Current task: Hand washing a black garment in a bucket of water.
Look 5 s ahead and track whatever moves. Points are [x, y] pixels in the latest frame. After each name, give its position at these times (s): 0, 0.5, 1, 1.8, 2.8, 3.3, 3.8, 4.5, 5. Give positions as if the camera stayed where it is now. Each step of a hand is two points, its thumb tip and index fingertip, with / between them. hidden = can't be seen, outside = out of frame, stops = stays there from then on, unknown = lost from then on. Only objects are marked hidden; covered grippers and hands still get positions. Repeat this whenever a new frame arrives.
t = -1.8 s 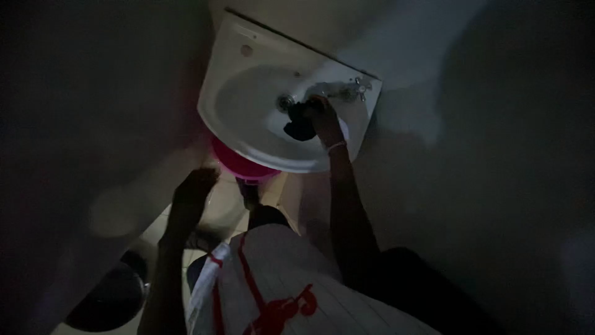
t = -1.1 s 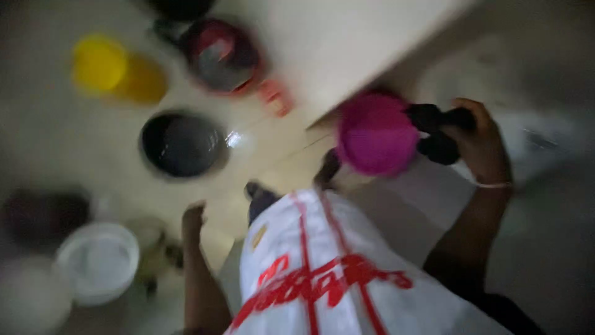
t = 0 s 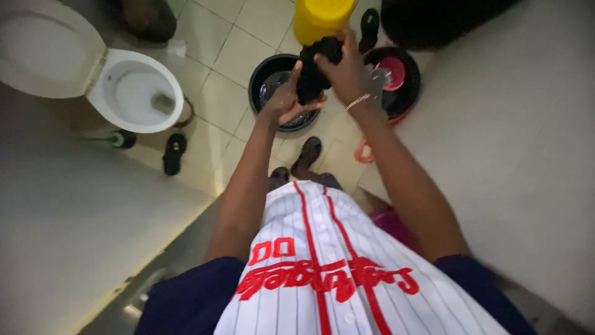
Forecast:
black cloth garment: [316, 67] [304, 79] [311, 89] hidden hidden hidden [326, 60] [311, 92] [318, 82]
left hand: [294, 65]/[318, 71] [310, 68]/[315, 72] [316, 94]/[323, 88] [324, 86]/[319, 82] [315, 77]/[307, 67] [315, 70]/[313, 60] [321, 70]/[314, 60] [331, 92]/[332, 100] [323, 86]/[321, 78]
right hand: [316, 56]/[335, 26] [318, 94]/[322, 50] [320, 93]/[302, 63] [315, 82]/[311, 60] [312, 77]/[314, 59] [315, 78]/[324, 75] [329, 77]/[333, 71] [319, 96]/[313, 72] [315, 88]/[319, 77]

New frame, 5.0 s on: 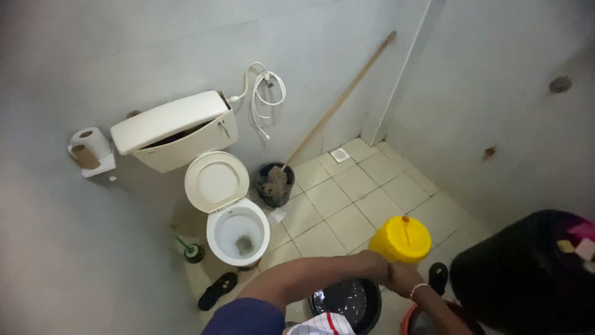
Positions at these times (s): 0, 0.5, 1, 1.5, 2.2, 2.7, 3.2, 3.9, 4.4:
black cloth garment: [386, 273] [390, 271] [394, 269] [428, 263] [408, 315] [415, 289] [421, 267] [398, 268] [376, 261]
left hand: [384, 282]/[384, 276] [384, 267]/[382, 261] [394, 282]/[395, 271] [437, 277]/[429, 268] [420, 293]/[427, 310] [404, 289]/[399, 282] [430, 261]/[436, 247] [393, 278]/[395, 261] [361, 233]/[368, 230]
right hand: [380, 278]/[385, 272] [380, 277]/[384, 279] [385, 275]/[389, 267] [437, 287]/[443, 290] [414, 304]/[404, 286] [409, 283]/[408, 271] [407, 262]/[413, 267] [410, 271]/[406, 262] [446, 295]/[433, 294]

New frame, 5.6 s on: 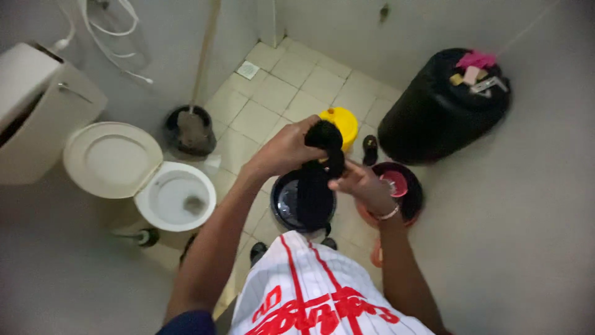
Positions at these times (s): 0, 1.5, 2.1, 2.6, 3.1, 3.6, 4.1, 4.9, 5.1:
black cloth garment: [322, 163] [287, 127] [297, 115] [289, 111] [337, 112] [322, 156] [347, 170] [355, 200] [328, 212]
left hand: [325, 156]/[326, 132] [289, 165]/[279, 133] [309, 170]/[286, 129] [302, 168]/[290, 141] [284, 158]/[281, 157] [295, 151]/[298, 129] [341, 178]/[349, 161] [308, 180]/[317, 174] [314, 170]/[338, 178]
right hand: [335, 178]/[331, 164] [306, 83]/[306, 53] [295, 92]/[299, 75] [324, 98]/[311, 40] [446, 90]/[421, 80] [365, 185]/[361, 179] [335, 188]/[327, 176] [375, 157]/[364, 174] [346, 162]/[314, 171]

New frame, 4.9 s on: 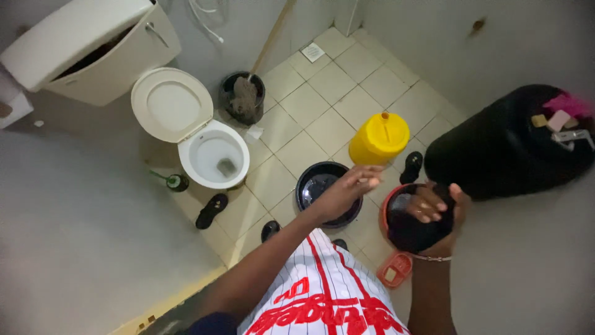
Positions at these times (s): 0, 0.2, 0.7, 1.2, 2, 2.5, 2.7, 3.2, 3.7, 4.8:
black cloth garment: [420, 223] [389, 227] [431, 192] [397, 182] [395, 202] [394, 149] [394, 146] [373, 179] [365, 182] [389, 245]
left hand: [376, 188]/[383, 184] [385, 180]/[403, 194] [409, 186]/[418, 189] [410, 192]/[411, 202] [386, 214]/[383, 213] [391, 144]/[386, 136] [394, 138]/[391, 131] [368, 171]/[376, 162] [361, 202]/[362, 185] [380, 229]/[402, 260]
right hand: [457, 188]/[441, 201] [427, 184]/[392, 183] [422, 174]/[428, 176] [463, 195]/[464, 173] [395, 201]/[392, 190] [391, 152]/[392, 160] [393, 152]/[400, 159] [376, 167]/[368, 184] [374, 183]/[363, 187] [403, 260]/[403, 231]

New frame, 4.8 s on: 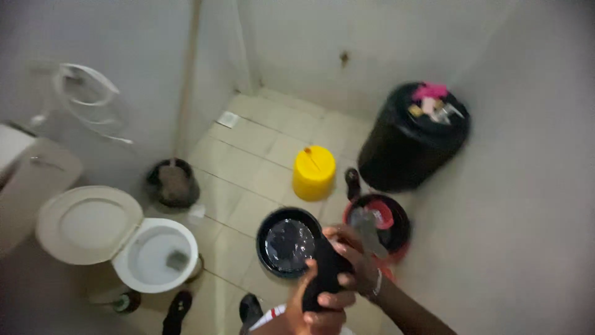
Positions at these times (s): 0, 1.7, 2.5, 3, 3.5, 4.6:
black cloth garment: [325, 274] hidden [300, 270] [299, 218] [302, 177] [290, 264]
right hand: [343, 283]/[332, 256] [309, 218]/[304, 213] [289, 262]/[285, 256] [305, 221]/[303, 216] [300, 187]/[308, 193] [300, 257]/[293, 246]

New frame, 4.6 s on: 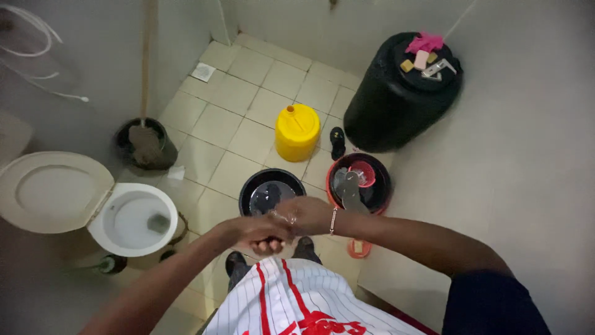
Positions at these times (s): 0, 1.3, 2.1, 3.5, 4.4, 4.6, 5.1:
black cloth garment: [272, 240] [286, 185] [335, 228] outside [500, 318] [493, 277] [536, 250]
left hand: [290, 243]/[283, 247] [283, 157]/[282, 148] [277, 202]/[271, 188] outside [409, 301]/[422, 297] [418, 306]/[441, 311] [391, 287]/[402, 281]
right hand: [284, 232]/[276, 222] [275, 160]/[284, 171] [345, 216]/[334, 215] outside [497, 319]/[510, 316] [479, 280]/[483, 276] [501, 254]/[524, 253]

